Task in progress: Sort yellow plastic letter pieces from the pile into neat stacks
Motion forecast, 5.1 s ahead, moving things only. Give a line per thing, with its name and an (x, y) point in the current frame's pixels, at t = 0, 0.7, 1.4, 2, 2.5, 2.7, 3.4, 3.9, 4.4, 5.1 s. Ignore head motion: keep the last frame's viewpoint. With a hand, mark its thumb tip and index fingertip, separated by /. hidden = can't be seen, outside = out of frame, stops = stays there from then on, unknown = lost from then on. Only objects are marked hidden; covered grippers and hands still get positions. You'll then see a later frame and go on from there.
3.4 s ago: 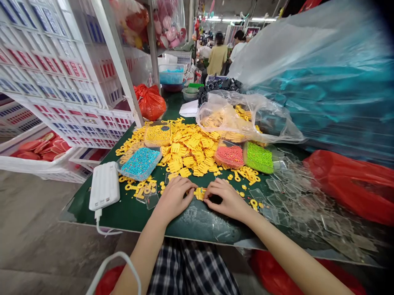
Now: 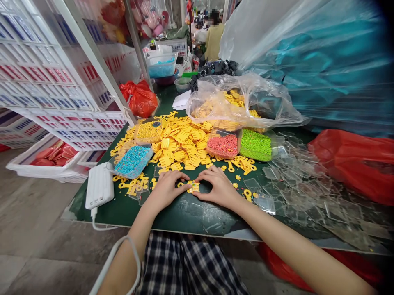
left hand: (193, 183)/(189, 183) (200, 180)/(192, 181) (197, 176)/(193, 177) (195, 178)/(193, 171) (194, 176)/(192, 169) (193, 176)/(193, 167) (192, 177)/(192, 170) (192, 178)/(193, 172) (192, 177)/(193, 172) (194, 188)/(194, 189)

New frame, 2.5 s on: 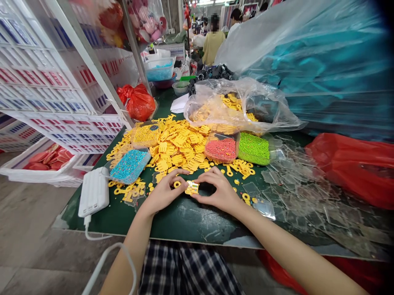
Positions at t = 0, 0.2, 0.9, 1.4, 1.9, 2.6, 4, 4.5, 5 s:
yellow slotted plastic piece with ring handle: (191, 188) (191, 186) (190, 187) (191, 187) (191, 187) (190, 198) (186, 204) stops
clear square plastic cover: hidden hidden hidden hidden hidden hidden (261, 188) (199, 189) (195, 186)
left hand: (192, 181)/(191, 173) (191, 181)/(191, 172) (190, 182)/(190, 174) (190, 183)/(191, 177) (190, 182)/(191, 176) (192, 194)/(192, 194) (186, 182)/(189, 183) (195, 194)/(198, 182) (191, 184)/(189, 186)
right hand: (192, 194)/(192, 184) (192, 194)/(193, 184) (190, 196)/(193, 186) (191, 196)/(194, 188) (191, 195)/(193, 186) (190, 206)/(192, 197) (247, 190)/(254, 183) (209, 190)/(209, 189) (196, 182)/(197, 192)

